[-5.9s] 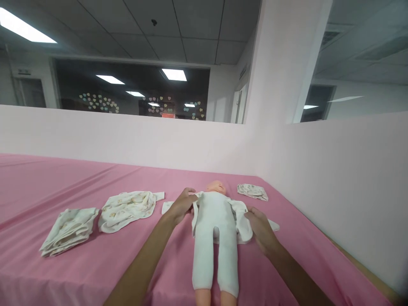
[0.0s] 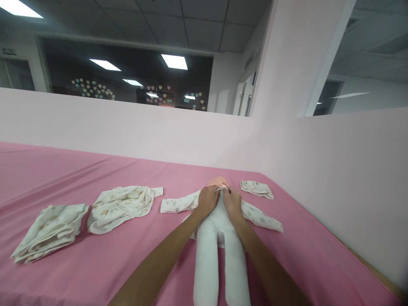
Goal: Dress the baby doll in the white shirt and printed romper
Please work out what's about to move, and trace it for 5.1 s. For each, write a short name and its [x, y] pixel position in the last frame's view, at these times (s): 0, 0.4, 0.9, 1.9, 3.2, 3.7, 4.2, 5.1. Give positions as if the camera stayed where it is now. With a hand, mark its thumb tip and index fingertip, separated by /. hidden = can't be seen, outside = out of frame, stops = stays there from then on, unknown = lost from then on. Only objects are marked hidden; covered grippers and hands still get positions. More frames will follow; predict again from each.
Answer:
left hand: [219, 189]/[221, 193] [218, 187]/[220, 190] [218, 189]/[219, 192] [218, 190]/[213, 194] [214, 204]/[215, 205] stops
right hand: [225, 186]/[221, 189] [224, 187]/[220, 190] [225, 187]/[221, 190] [222, 189]/[221, 200] [232, 201]/[230, 202] [224, 200]/[219, 200] [224, 199]/[220, 200] [222, 206]/[216, 203]

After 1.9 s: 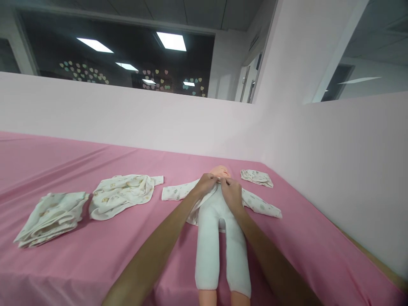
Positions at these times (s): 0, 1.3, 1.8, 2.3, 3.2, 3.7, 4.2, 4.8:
left hand: [219, 178]/[214, 182] [215, 192]/[216, 193] [216, 189]/[217, 195] [217, 190]/[218, 196] [216, 189]/[216, 195] [217, 189]/[217, 193] [209, 208]/[206, 214] [213, 200]/[214, 201]
right hand: [224, 178]/[223, 188] [233, 189]/[231, 190] [225, 188]/[221, 188] [226, 188]/[222, 188] [223, 194]/[217, 191] [217, 197]/[216, 191] [233, 207]/[232, 206] [230, 196]/[226, 196]

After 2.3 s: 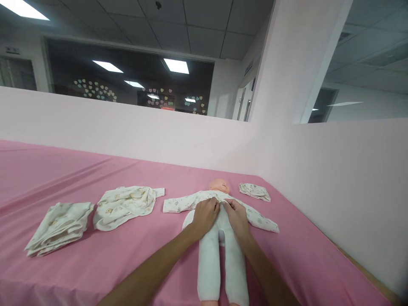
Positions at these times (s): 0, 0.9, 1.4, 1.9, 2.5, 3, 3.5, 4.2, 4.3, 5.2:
left hand: [216, 203]/[217, 209] [215, 201]/[215, 207] [216, 201]/[216, 206] [209, 220]/[206, 225] [212, 212]/[214, 214] [215, 216]/[216, 217] [218, 215]/[217, 217] [213, 220]/[216, 219] [213, 221]/[217, 219] [216, 217]/[218, 213]
right hand: [224, 200]/[220, 201] [221, 206]/[216, 203] [216, 209]/[215, 204] [231, 220]/[231, 219] [228, 209]/[224, 209] [227, 211]/[225, 211] [226, 215]/[222, 217] [228, 215]/[222, 219] [227, 214]/[221, 217] [224, 224]/[214, 214]

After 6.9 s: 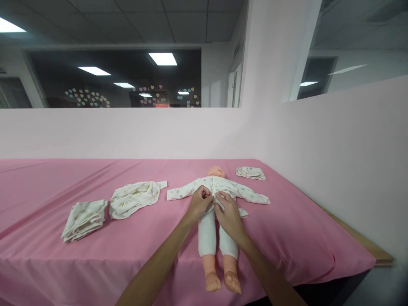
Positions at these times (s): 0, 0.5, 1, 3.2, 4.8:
printed romper pants: [251, 173] [251, 173] [251, 173] [233, 162] [202, 212]
left hand: [212, 197]/[207, 195] [201, 193]/[199, 199] unknown
right hand: [217, 202]/[212, 193] [234, 195]/[230, 197] [230, 186]/[227, 186] [242, 153]/[236, 149] [252, 177]/[261, 174]

